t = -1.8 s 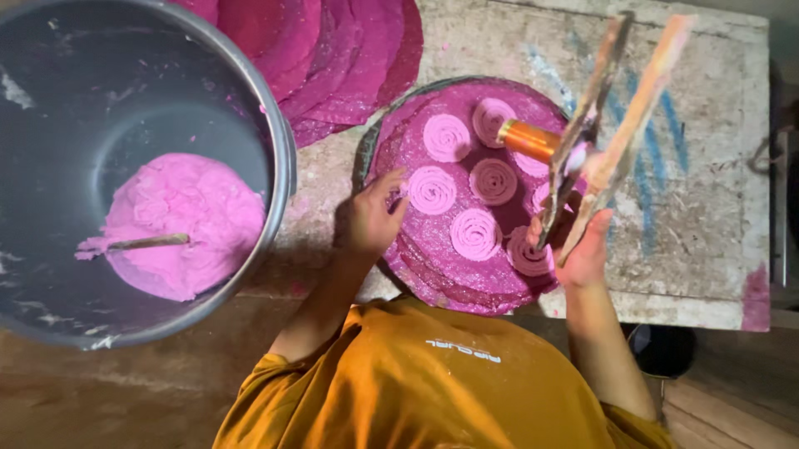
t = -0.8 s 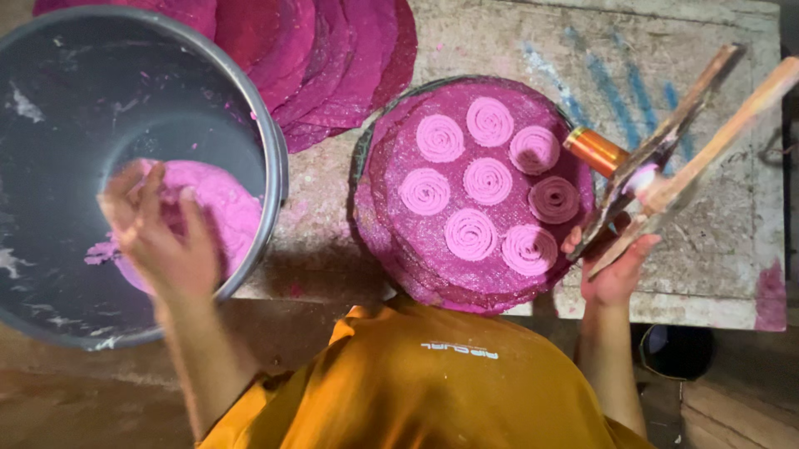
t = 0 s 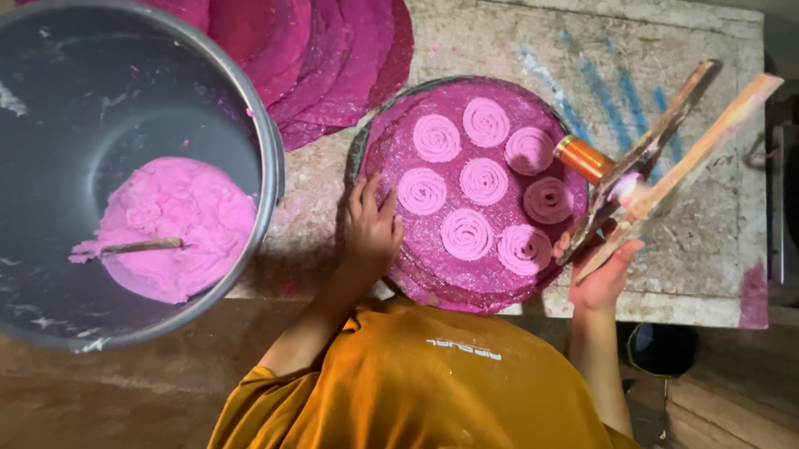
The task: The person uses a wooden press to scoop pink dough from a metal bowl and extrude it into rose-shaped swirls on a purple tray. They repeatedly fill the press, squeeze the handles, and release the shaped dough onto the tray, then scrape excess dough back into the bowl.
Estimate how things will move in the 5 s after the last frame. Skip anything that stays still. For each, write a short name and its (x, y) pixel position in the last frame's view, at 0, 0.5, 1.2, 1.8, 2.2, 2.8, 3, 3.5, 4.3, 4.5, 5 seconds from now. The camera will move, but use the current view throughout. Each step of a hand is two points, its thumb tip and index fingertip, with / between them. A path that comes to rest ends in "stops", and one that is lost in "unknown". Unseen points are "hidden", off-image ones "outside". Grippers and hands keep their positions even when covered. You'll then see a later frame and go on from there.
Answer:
wooden dough press with orange nozzle: (628, 190) (692, 218) (620, 232) (639, 251) (639, 251) (639, 251) (639, 251) (631, 244) (599, 199) (494, 201) (463, 183)
round purple mat with eight dough swirls: (482, 182) (482, 182) (482, 182) (477, 188) (561, 143) (690, 79) (675, 77) stops
left hand: (398, 220)/(392, 188) (390, 207)/(385, 173) (388, 187)/(380, 182) (389, 193)/(395, 166) (506, 118)/(523, 82) (600, 69)/(604, 45) (463, 125)/(454, 96) (401, 250)/(400, 242) (405, 195)/(376, 166) (367, 119)/(429, 96) (359, 116)/(385, 134)
right hand: (646, 248)/(585, 219) (670, 256)/(648, 262) (605, 224)/(627, 208) (572, 161)/(581, 156) (702, 114)/(704, 114) (796, 106)/outside (668, 235)/(701, 210) (620, 284)/(652, 275) (635, 248)/(585, 242) (546, 222)/(533, 264) (505, 196)/(514, 219)

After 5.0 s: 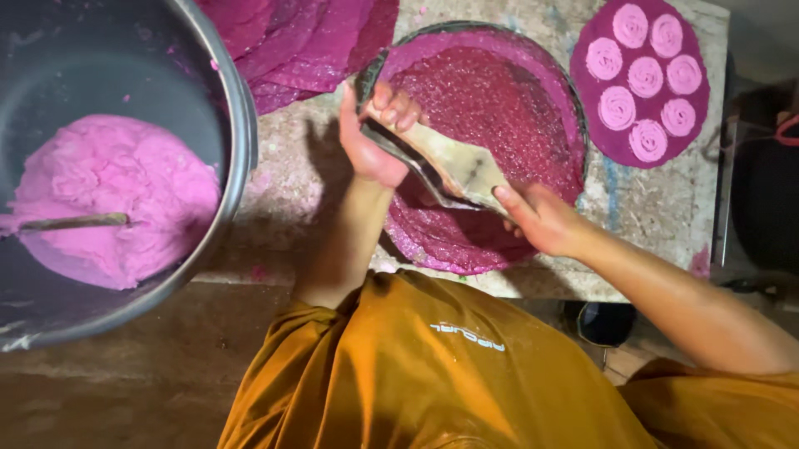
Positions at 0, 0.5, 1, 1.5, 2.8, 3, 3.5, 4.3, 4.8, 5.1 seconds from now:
wooden dough press with orange nozzle: (454, 171) (468, 160) (463, 168) (445, 167) (528, 191) (537, 193) (602, 175) (585, 189) (581, 189) (602, 172)
left hand: (345, 83)/(376, 108) (342, 79)/(380, 103) (340, 81)/(377, 103) (320, 79)/(359, 104) (448, 164)/(468, 145) (459, 229)/(467, 204) (465, 169)/(472, 164) (439, 156)/(436, 143) (409, 156)/(416, 137) (113, 130)/(121, 100)
right hand: (499, 189)/(499, 211) (515, 177)/(516, 191) (516, 181)/(510, 202) (497, 181)/(500, 212) (593, 221)/(564, 234) (605, 230)/(563, 239) (641, 225)/(593, 231) (610, 235)/(561, 239) (603, 235)/(556, 237) (620, 228)/(568, 227)

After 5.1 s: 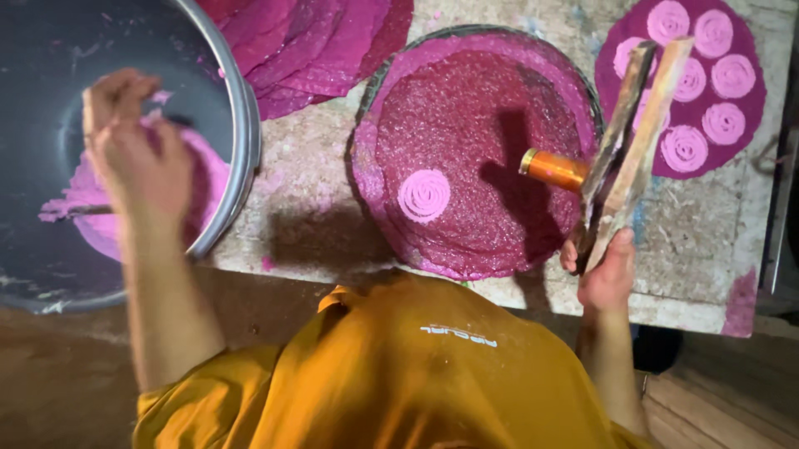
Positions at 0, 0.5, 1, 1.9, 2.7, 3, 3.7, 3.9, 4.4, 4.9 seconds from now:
wooden dough press with orange nozzle: (614, 175) (598, 167) (592, 200) (113, 444) outside outside outside outside outside outside
large lump of pink dough: (156, 187) (156, 187) (156, 187) (156, 187) (156, 187) (145, 203) (119, 202) (70, 205) (55, 218) outside
left hand: (150, 126)/(158, 99) (401, 187)/(423, 151) (406, 195)/(424, 146) (65, 385)/(97, 329) outside outside outside outside outside outside
right hand: (632, 231)/(579, 232) (619, 221)/(565, 217) (590, 258)/(558, 256) outside outside (39, 220)/(46, 189) (91, 276)/(64, 243) (24, 269)/outside (28, 204)/outside (3, 290)/outside

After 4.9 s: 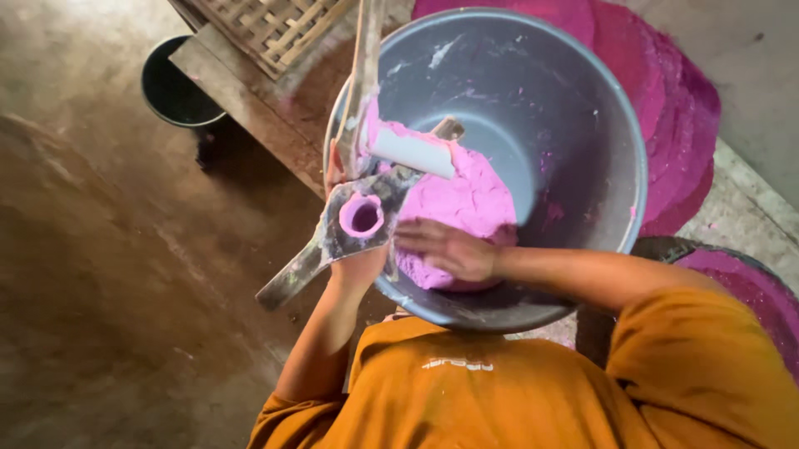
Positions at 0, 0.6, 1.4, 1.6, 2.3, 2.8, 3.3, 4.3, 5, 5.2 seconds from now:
wooden dough press with orange nozzle: (362, 185) (357, 168) (406, 191) (440, 205) (439, 188) (406, 186) (452, 211) (405, 178) (383, 134) (357, 120)
thin wooden dough spatula: (392, 259) (451, 174) (549, 262) (553, 245) (500, 230) (506, 240) (523, 246) (500, 217) (427, 184) (435, 226)
large lump of pink dough: (453, 222) (456, 265) stops
left hand: (394, 198)/(384, 179) (392, 196)/(371, 168) (416, 205)/(407, 159) (449, 241)/(434, 158) (456, 221)/(451, 161) (433, 197)/(434, 151) (466, 243)/(485, 180) (420, 207)/(396, 132) (402, 159)/(382, 135) (391, 138)/(357, 100)
right hand: (420, 263)/(398, 235) (476, 195)/(450, 179) (573, 265)/(541, 249) (573, 254)/(546, 238) (531, 256)/(523, 232) (583, 281)/(571, 268) (503, 263)/(504, 247) (594, 267)/(553, 233) (472, 231)/(460, 180) (477, 259)/(459, 222)

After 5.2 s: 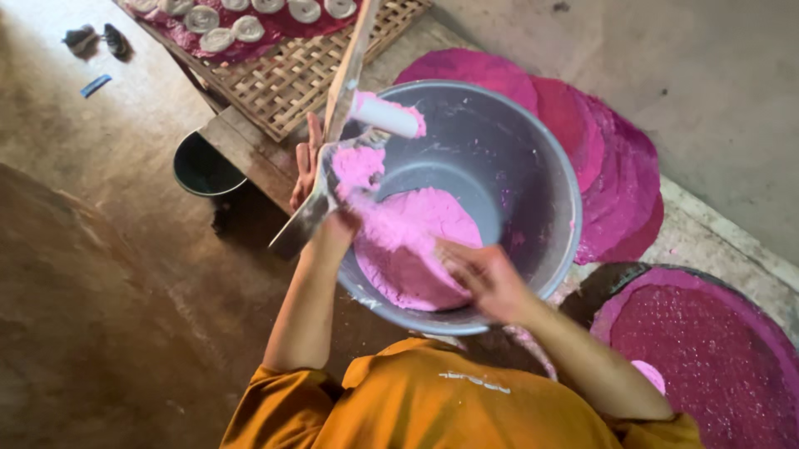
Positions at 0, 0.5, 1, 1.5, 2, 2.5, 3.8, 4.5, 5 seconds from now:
wooden dough press with orange nozzle: (347, 150) (337, 147) (347, 189) (296, 170) (649, 350) (772, 440) (724, 348) (688, 313) (695, 314)
thin wooden dough spatula: (418, 243) (455, 196) (475, 191) (417, 231) (439, 243) stops
left hand: (375, 164)/(347, 135) (353, 178)/(342, 137) (345, 231)/(356, 199) (316, 203)/(326, 193) (599, 372)/(618, 328) outside (679, 250)/(720, 244) (631, 223)/(648, 233) (637, 220)/(657, 232)
right hand: (451, 263)/(434, 230) (480, 217)/(469, 194) (507, 209)/(489, 189) (438, 249)/(423, 216) outside/(790, 284) outside (767, 407)/(716, 422) (737, 362)/(712, 402) (746, 366)/(715, 405)

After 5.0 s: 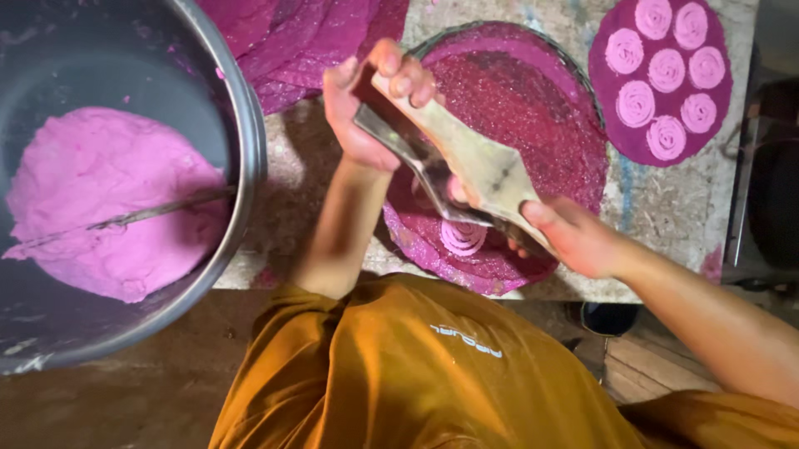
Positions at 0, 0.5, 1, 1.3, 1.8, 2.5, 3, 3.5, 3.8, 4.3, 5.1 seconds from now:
wooden dough press with orange nozzle: (468, 172) (463, 166) (510, 151) (515, 140) (465, 130) (444, 196) (503, 214) (528, 218) (533, 208) (578, 215) (570, 232)
left hand: (349, 65)/(382, 76) (339, 50)/(374, 63) (402, 28)/(436, 37) (409, 8)/(446, 24) outside/(378, 1) (283, 58)/(336, 78) (404, 92)/(444, 110) (444, 179)/(464, 178) (453, 205)/(457, 166) (451, 194)/(469, 164) (447, 200)/(454, 188)
right hand: (532, 206)/(516, 242) (518, 198)/(504, 235) (565, 188)/(545, 221) (573, 180)/(552, 200) (520, 164)/(505, 194) (510, 226)/(485, 243) (563, 240)/(535, 277) (589, 266)/(536, 266) (578, 257)/(536, 252) (602, 271)/(548, 249) (591, 288)/(533, 260)

